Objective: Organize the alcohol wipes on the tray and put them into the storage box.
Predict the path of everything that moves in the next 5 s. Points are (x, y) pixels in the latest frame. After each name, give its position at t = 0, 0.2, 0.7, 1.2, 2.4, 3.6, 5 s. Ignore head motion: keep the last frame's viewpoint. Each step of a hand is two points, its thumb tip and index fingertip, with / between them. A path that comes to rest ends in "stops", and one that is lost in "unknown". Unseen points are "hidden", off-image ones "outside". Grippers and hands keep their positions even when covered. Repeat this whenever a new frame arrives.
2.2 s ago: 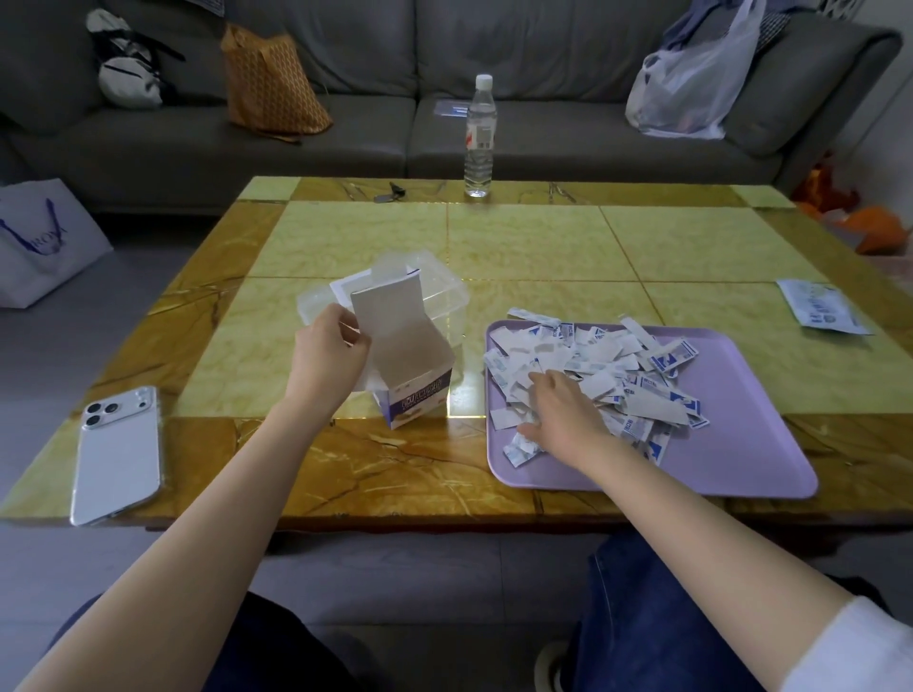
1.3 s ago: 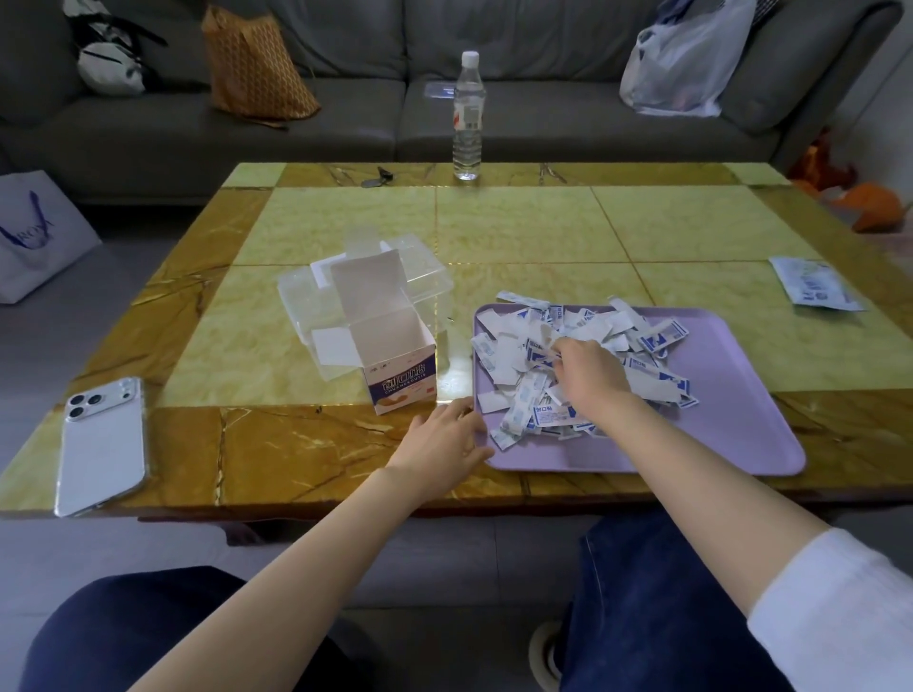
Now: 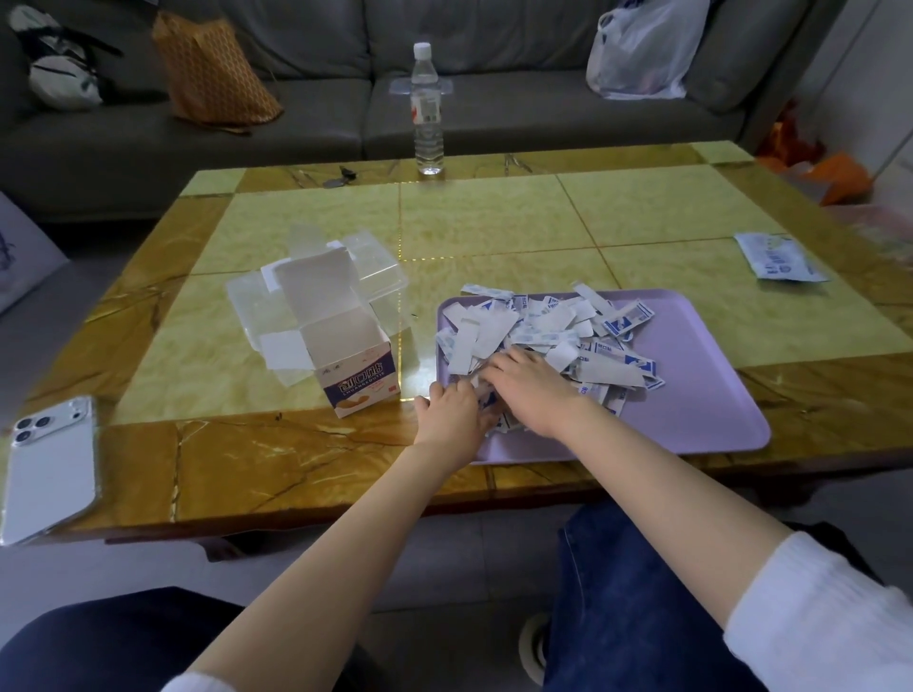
white and blue cardboard box: (351, 364) (351, 364) (351, 364) (351, 364) (351, 364) (351, 353) (163, 404)
clear plastic storage box: (368, 281) (368, 281) (368, 281) (368, 281) (368, 281) (368, 281) (316, 303)
stack of alcohol wipe packets: hidden hidden (493, 399) (487, 411) (482, 420) (428, 371) (336, 305)
left hand: (493, 404)/(466, 389) (492, 403)/(471, 392) (480, 410)/(477, 389) (457, 374)/(459, 379) (470, 434)/(479, 411) (343, 357)/(350, 353) (275, 337)/(281, 295)
right hand: (506, 388)/(478, 365) (511, 378)/(488, 364) (504, 405)/(494, 377) (520, 408)/(510, 400) (500, 435)/(478, 405) (438, 370)/(444, 370) (332, 301)/(324, 303)

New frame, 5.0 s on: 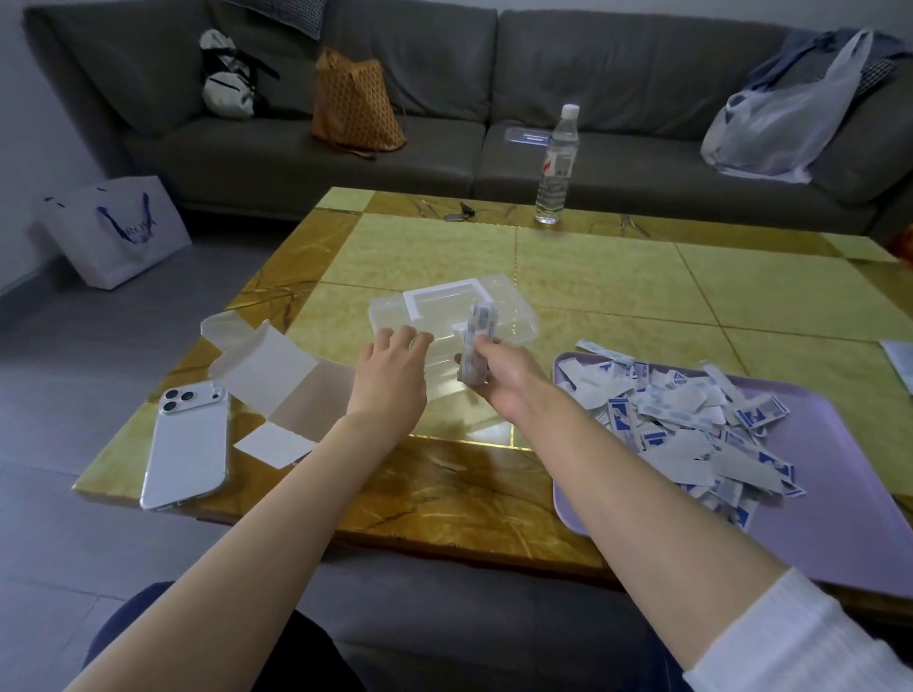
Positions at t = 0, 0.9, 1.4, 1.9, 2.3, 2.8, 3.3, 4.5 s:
clear plastic storage box: (449, 335) (471, 384) (465, 386) (454, 366) stops
stack of alcohol wipe packets: (476, 342) (524, 290) (501, 357) (444, 408) (438, 440) (436, 438) hidden (425, 419)
left hand: (417, 363)/(428, 323) (414, 284)/(414, 267) (435, 413)/(444, 407) (428, 401)/(416, 373) (433, 406)/(417, 375) (433, 401)/(413, 372) (483, 413)/(495, 388) (607, 455)/(586, 419)
right hand: (474, 338)/(464, 338) (526, 273)/(519, 307) (508, 354)/(501, 373) (449, 400)/(462, 409) (440, 411)/(441, 424) (448, 398)/(444, 418) (554, 352)/(550, 339) (652, 448)/(643, 418)

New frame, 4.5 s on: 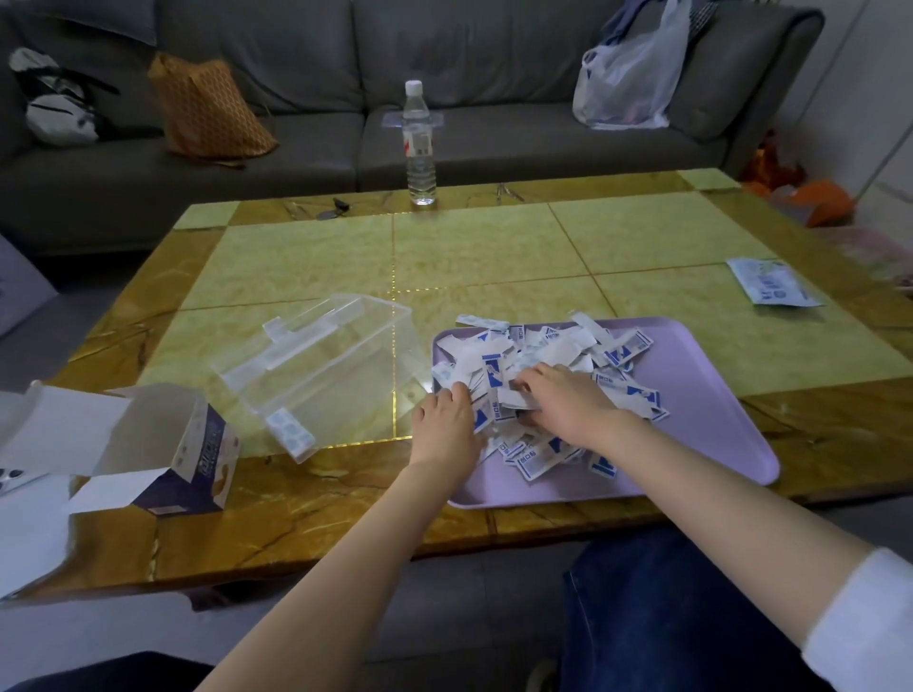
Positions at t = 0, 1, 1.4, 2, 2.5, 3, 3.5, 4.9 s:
stack of alcohol wipe packets: hidden (487, 401) (498, 407) (486, 439) (483, 450) (481, 451) (456, 429) (289, 394)
left hand: (487, 423)/(464, 393) (478, 415)/(477, 419) (482, 397)/(480, 400) (469, 439)/(465, 432) (471, 451)/(468, 428) (449, 457)/(461, 453) (428, 427)/(436, 424) (281, 431)/(252, 397)
right hand: (527, 407)/(517, 380) (512, 402)/(475, 375) (507, 407)/(507, 398) (504, 424)/(494, 422) (501, 454)/(480, 432) (506, 440)/(485, 424) (477, 426)/(466, 417) (324, 387)/(319, 390)

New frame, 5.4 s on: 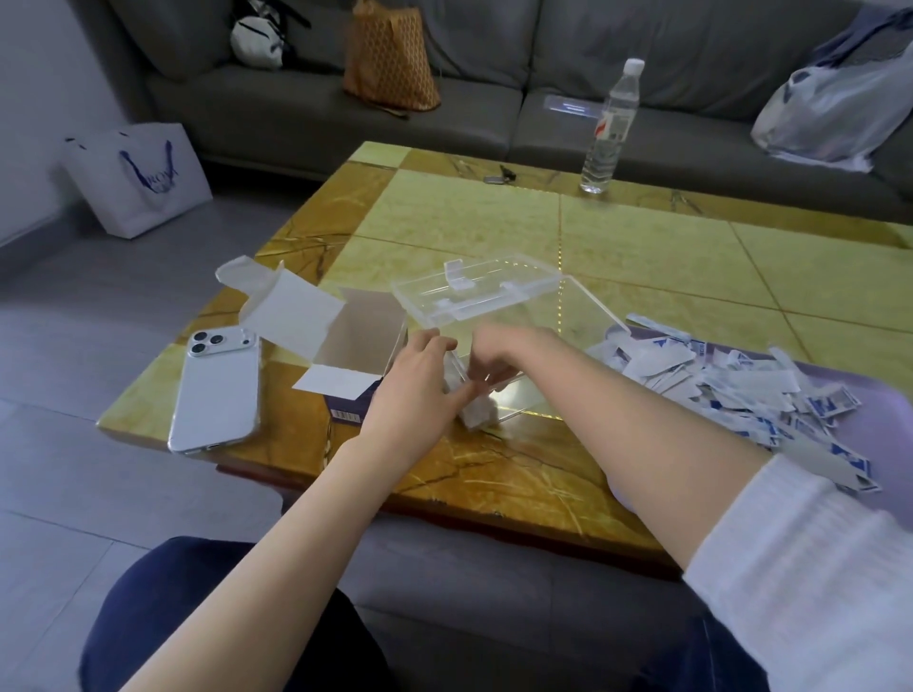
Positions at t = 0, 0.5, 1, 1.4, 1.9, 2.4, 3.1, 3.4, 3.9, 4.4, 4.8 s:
stack of alcohol wipe packets: hidden hidden hidden hidden hidden (666, 419) (658, 399) (655, 405) (665, 444) (678, 451) (666, 465)
left hand: (480, 373)/(455, 327) (486, 369)/(457, 324) (499, 355)/(495, 330) (637, 425)/(634, 408) (657, 452)/(642, 424) (635, 414)/(635, 421) (643, 392)/(662, 403) (657, 422)/(650, 421) (629, 446)/(646, 434) (661, 453)/(676, 433) (652, 466)/(653, 430)
right hand: (472, 378)/(479, 378) (481, 351)/(473, 369) (595, 328)/(579, 317) (687, 449)/(722, 388) (708, 442)/(706, 399) (745, 397)/(749, 426) (688, 421)/(674, 401) (671, 454)/(662, 420) (687, 464)/(676, 430) (687, 458)/(674, 416) (674, 480)/(668, 419)

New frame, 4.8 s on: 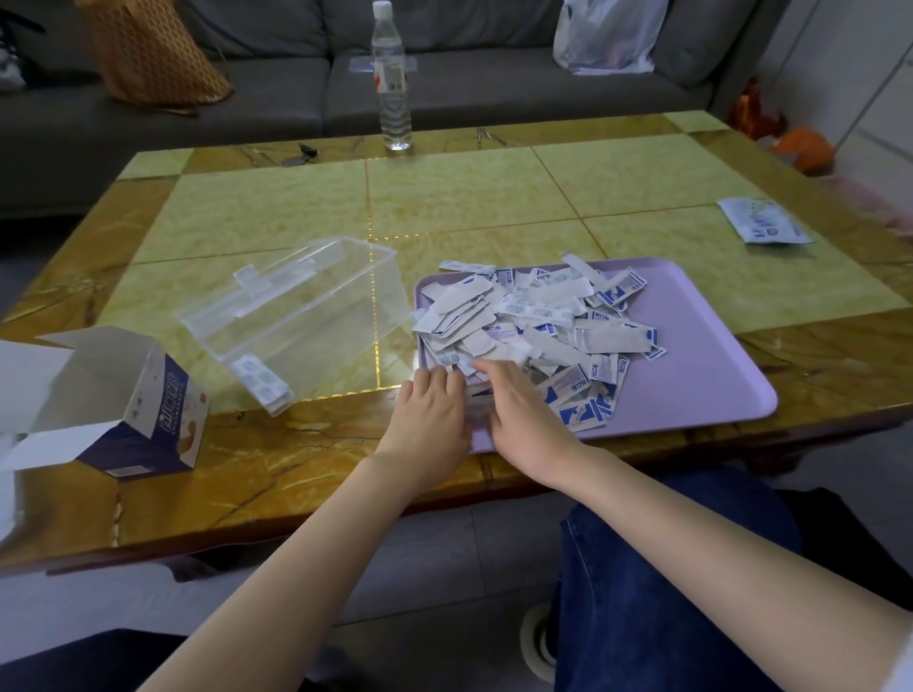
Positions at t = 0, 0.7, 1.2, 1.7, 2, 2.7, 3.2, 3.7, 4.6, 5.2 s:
stack of alcohol wipe packets: (478, 399) (478, 406) (472, 410) (464, 404) (458, 409) (377, 326) (269, 264) (297, 347) (289, 373) (281, 375)
left hand: (464, 405)/(461, 370) (464, 408)/(458, 379) (442, 416)/(451, 409) (433, 409)/(443, 403) (436, 414)/(443, 411) (286, 307)/(287, 285) (255, 358)/(228, 339) (261, 365)/(210, 333) stops
right hand: (487, 411)/(470, 356) (504, 408)/(473, 353) (499, 413)/(469, 388) (493, 403)/(470, 383) (466, 409)/(455, 389) (384, 335)/(381, 335) (266, 277)/(271, 264) (302, 349)/(313, 339) (286, 350)/(295, 360) (305, 347)/(301, 363)

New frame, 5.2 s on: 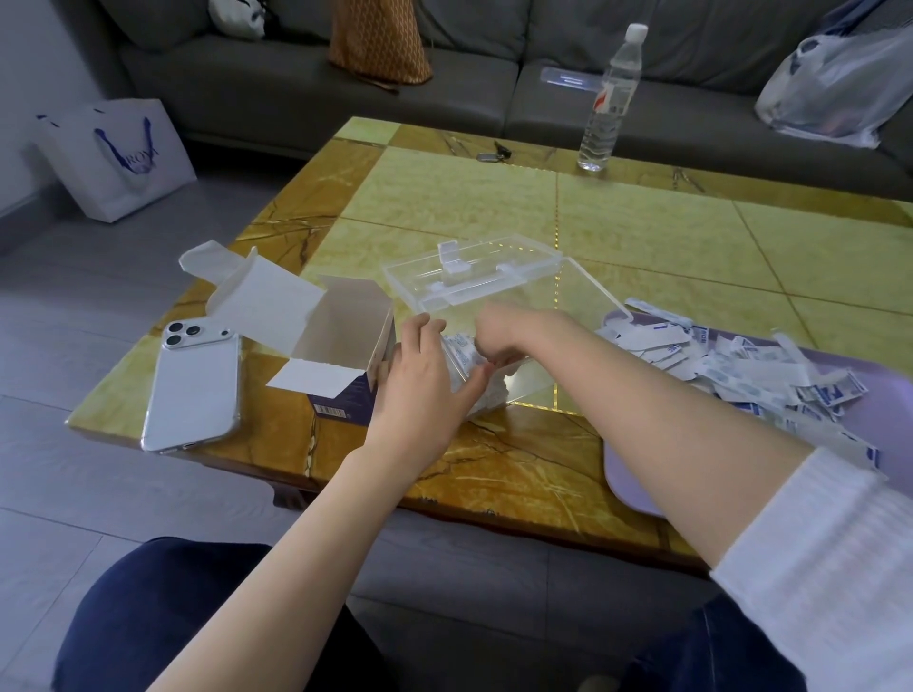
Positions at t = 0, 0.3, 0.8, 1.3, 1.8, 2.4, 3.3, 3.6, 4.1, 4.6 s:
right hand: (499, 346)/(498, 361) (495, 336)/(495, 354) (481, 346)/(488, 354) (473, 360)/(494, 355) (474, 365)/(499, 369) (490, 348)/(509, 349) (473, 358)/(488, 356) (478, 344)/(485, 353) (480, 344)/(487, 357) (509, 268)/(506, 298)

